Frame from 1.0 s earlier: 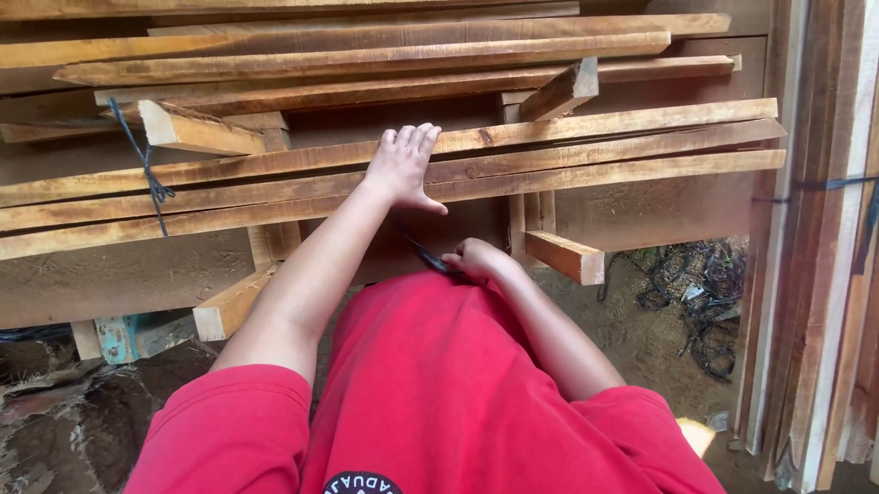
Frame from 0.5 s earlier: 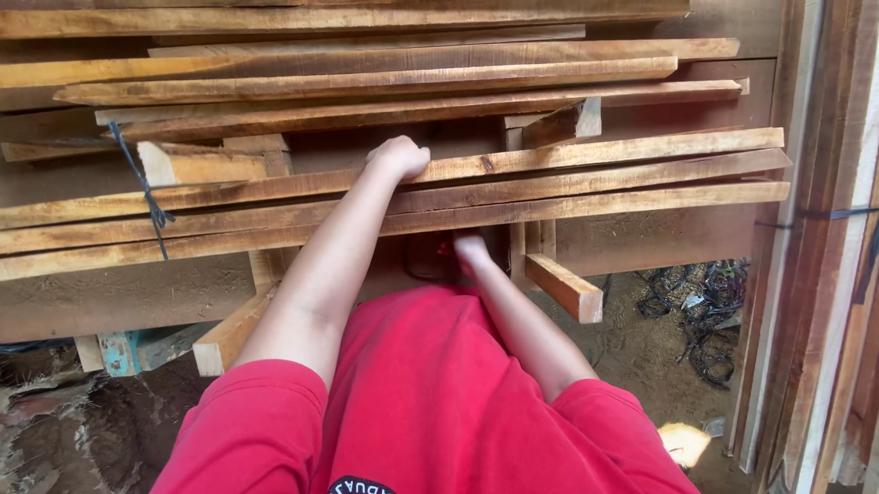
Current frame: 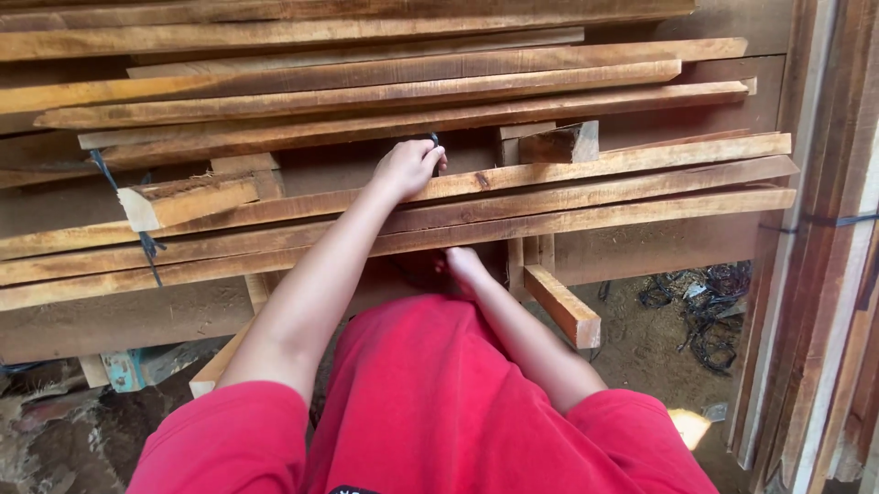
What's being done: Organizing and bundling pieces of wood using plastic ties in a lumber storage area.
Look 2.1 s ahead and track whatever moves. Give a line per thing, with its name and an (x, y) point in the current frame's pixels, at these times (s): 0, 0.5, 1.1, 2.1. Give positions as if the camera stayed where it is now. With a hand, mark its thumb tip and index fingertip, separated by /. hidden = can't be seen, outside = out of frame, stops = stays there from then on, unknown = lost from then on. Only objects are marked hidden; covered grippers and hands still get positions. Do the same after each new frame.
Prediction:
black plastic tie: (435, 145) (422, 171) (425, 177) (437, 152)
left hand: (440, 150)/(441, 171) (435, 178)/(437, 167) (438, 181)/(438, 169) (437, 126)/(449, 165)
right hand: (441, 245)/(438, 251) (443, 216)/(445, 253) (448, 231)/(446, 248) (433, 177)/(425, 176)

